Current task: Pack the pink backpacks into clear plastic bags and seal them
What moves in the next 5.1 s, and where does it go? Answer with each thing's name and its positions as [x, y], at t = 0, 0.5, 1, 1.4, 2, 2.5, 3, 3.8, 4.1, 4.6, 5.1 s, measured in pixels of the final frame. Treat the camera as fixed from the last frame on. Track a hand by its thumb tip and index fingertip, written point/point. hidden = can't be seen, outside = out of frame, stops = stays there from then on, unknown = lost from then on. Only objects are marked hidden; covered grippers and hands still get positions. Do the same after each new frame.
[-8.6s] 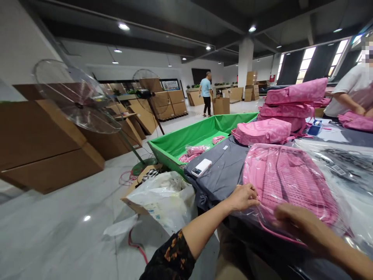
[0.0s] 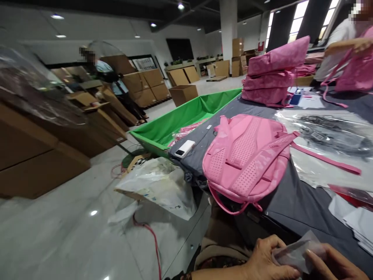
small white tissue paper sheet: [298, 253] [278, 249] [267, 231] [259, 213] [252, 217] [255, 215] [243, 212] [254, 215] [249, 213] stops
left hand: [306, 279]/[284, 259] [267, 220]/[257, 205] [263, 228]/[260, 230] [265, 227]/[265, 229] [246, 210]/[246, 204] [253, 206]/[254, 202] [247, 204]/[246, 195] [250, 206]/[246, 199] [249, 209]/[248, 207] [255, 227]/[265, 221] [248, 206]/[258, 200]

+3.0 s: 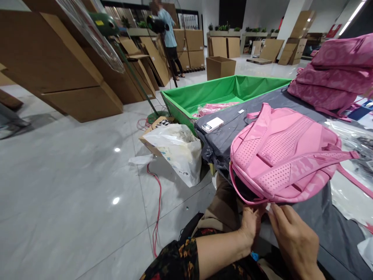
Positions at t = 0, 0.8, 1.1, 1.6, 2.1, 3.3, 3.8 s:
small white tissue paper sheet: [266, 210] [278, 219] [270, 213] [271, 214] [271, 213] [273, 221] [280, 226]
left hand: [270, 204]/[268, 195] [271, 208]/[265, 198] [267, 209]/[264, 207] [277, 230]/[288, 230] [274, 208]/[279, 206] [279, 217]/[268, 218] [285, 222]/[275, 213]
right hand: [273, 210]/[271, 206] [278, 218]/[283, 210] [272, 206]/[274, 212] [275, 217]/[272, 212] [276, 212]/[275, 214] unknown

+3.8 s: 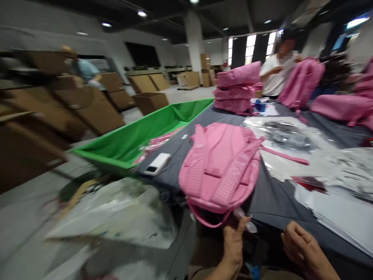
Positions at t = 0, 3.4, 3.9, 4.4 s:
pink backpack: [220, 166] [212, 142] [224, 151] [236, 160]
right hand: [286, 221]/[291, 238] [196, 139]/[196, 142] unknown

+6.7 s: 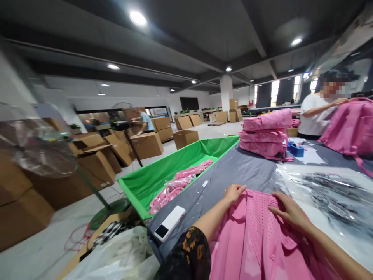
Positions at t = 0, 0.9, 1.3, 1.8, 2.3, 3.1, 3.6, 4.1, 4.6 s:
pink backpack: [262, 241] outside [275, 269] [274, 249] [267, 238] [275, 256] outside outside outside
left hand: [243, 186]/[241, 194] [261, 222]/[250, 205] [278, 238]/[260, 208] [276, 235]/[265, 210] [268, 229]/[263, 209] [269, 226]/[264, 211] outside outside outside
right hand: [269, 205]/[269, 196] [269, 215]/[274, 213] [280, 216]/[272, 206] [277, 200]/[275, 200] [245, 200]/[246, 199] [249, 220]/[247, 213] [256, 269]/[248, 256] outside outside

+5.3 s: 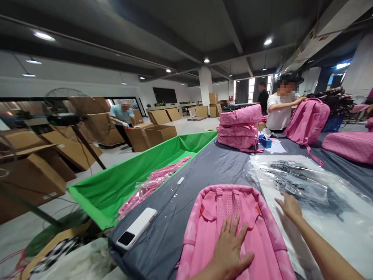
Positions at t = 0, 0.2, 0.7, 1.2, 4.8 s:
clear plastic bag: [312, 198] [308, 198] [259, 201] [244, 238] hidden
left hand: [253, 261]/[249, 225] [251, 260]/[248, 224] [261, 235]/[244, 206] [220, 258]/[215, 255] unknown
right hand: [277, 197]/[278, 198] [286, 197]/[288, 203] [258, 178]/[263, 187] outside/[235, 239] unknown

